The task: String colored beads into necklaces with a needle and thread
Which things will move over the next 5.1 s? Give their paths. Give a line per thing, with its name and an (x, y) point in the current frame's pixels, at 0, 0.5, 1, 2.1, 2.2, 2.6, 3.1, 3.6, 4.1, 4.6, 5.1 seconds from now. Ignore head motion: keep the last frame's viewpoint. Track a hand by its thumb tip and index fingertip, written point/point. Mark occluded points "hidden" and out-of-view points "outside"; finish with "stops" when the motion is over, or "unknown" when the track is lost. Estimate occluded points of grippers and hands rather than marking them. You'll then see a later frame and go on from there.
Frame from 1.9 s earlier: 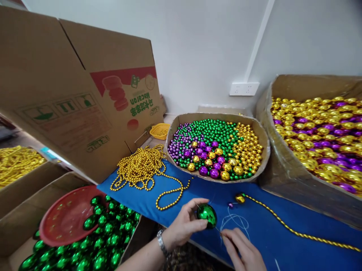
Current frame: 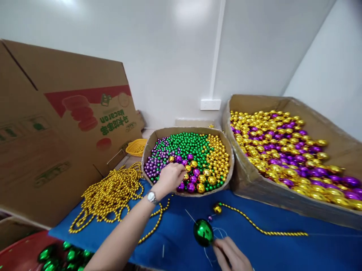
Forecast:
large shiny green bead: hidden hidden (218, 221) (211, 227) (213, 228) (218, 238) stops
long needle with thread: hidden hidden (206, 204) (211, 214) (210, 214) (212, 209) (211, 212) (214, 210) (205, 214) (209, 219) (208, 221)
medium shiny purple bead: (191, 187) (191, 187) (191, 187) (191, 187) (191, 187) (193, 187) (195, 186) (192, 186) (190, 194) (197, 204) (196, 205)
left hand: (184, 171)/(183, 172) (206, 164)/(209, 167) (196, 184)/(199, 184) (205, 210)/(207, 210) (207, 205)/(209, 205) (197, 190)/(195, 184) (194, 183)/(196, 178) (191, 184)/(193, 178) (191, 192)/(193, 184) (202, 209)/(197, 188) (201, 210)/(196, 191)

